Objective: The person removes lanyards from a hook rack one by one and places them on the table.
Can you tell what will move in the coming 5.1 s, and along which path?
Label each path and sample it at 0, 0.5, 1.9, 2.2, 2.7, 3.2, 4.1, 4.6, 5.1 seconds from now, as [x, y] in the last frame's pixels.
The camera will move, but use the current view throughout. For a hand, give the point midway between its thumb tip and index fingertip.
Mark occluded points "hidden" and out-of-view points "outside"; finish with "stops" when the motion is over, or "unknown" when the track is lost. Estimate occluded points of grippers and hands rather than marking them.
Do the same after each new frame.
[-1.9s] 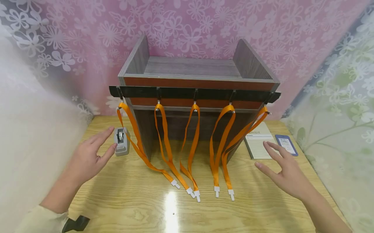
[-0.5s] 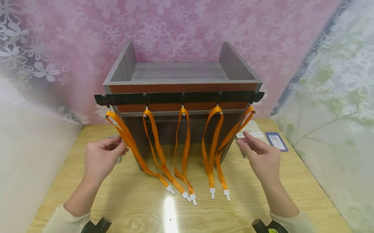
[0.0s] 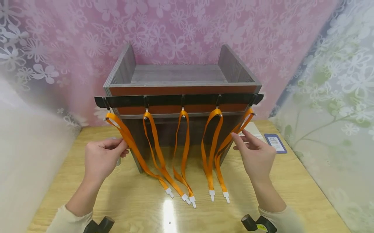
orange lanyard with white clip: [227, 141] [229, 140] [263, 134] [282, 130] [301, 143] [308, 150] [280, 179] [275, 192] [283, 199]
right hand: [240, 132] [239, 132] [274, 129] [296, 124] [317, 128] [326, 138] [294, 164] [287, 172] [278, 178]

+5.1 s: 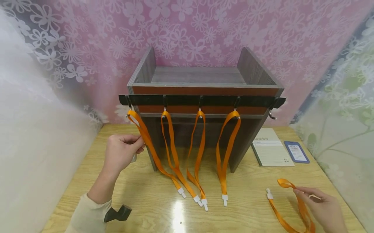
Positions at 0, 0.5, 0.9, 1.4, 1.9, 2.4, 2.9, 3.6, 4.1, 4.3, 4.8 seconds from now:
orange lanyard with white clip: [304, 212] [304, 220] [300, 210] [299, 207] [298, 207] [296, 203] stops
right hand: [298, 189] [292, 192] [293, 192] [293, 186] [287, 179] [279, 173] [265, 168] [245, 159] [234, 146] [230, 145] [222, 143]

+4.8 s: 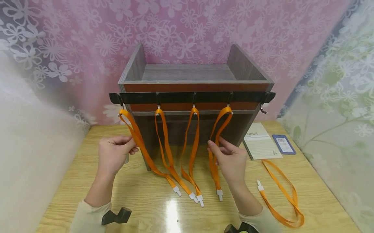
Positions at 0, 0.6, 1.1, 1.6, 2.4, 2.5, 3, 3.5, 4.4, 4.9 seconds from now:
orange lanyard with white clip: [214, 150] [209, 148] [212, 146] [235, 138] [260, 150] [263, 150] [262, 161] [257, 178] [249, 190] [244, 196]
right hand: [216, 139] [211, 140] [219, 142] [242, 138] [272, 142] [274, 146] [270, 162] [265, 173] [260, 183] [253, 185]

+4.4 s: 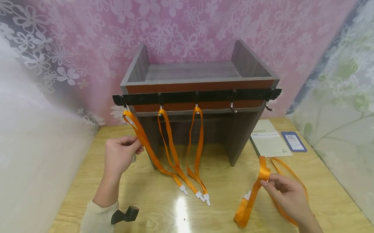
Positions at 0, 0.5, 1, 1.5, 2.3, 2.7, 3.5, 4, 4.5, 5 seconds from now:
orange lanyard with white clip: [255, 190] [249, 192] [252, 198] [252, 197] [255, 202] [251, 201] stops
right hand: [267, 182] [260, 185] [257, 189] [255, 193] [257, 192] [251, 186] [242, 174] [236, 166] [231, 157] [220, 151]

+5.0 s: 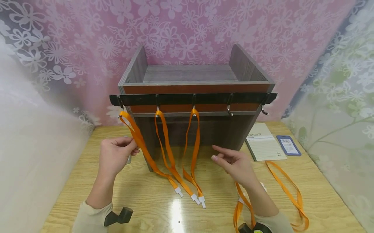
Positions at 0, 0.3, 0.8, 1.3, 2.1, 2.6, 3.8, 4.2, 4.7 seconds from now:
orange lanyard with white clip: [195, 155] [195, 155] [195, 155] [191, 155] [188, 154] [196, 148] [230, 162] [233, 172] [234, 178]
right hand: [216, 153] [208, 151] [199, 147] [191, 148] [192, 147] [201, 145] [228, 164] [231, 175] [235, 180]

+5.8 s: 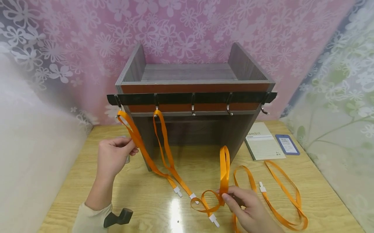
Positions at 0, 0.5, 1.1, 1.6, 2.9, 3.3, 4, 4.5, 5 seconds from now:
orange lanyard with white clip: [223, 194] [216, 199] [214, 202] [208, 203] [205, 201] stops
right hand: [226, 197] [221, 203] [219, 206] [216, 206] [219, 179] [224, 170] [239, 157] [248, 147] [245, 136]

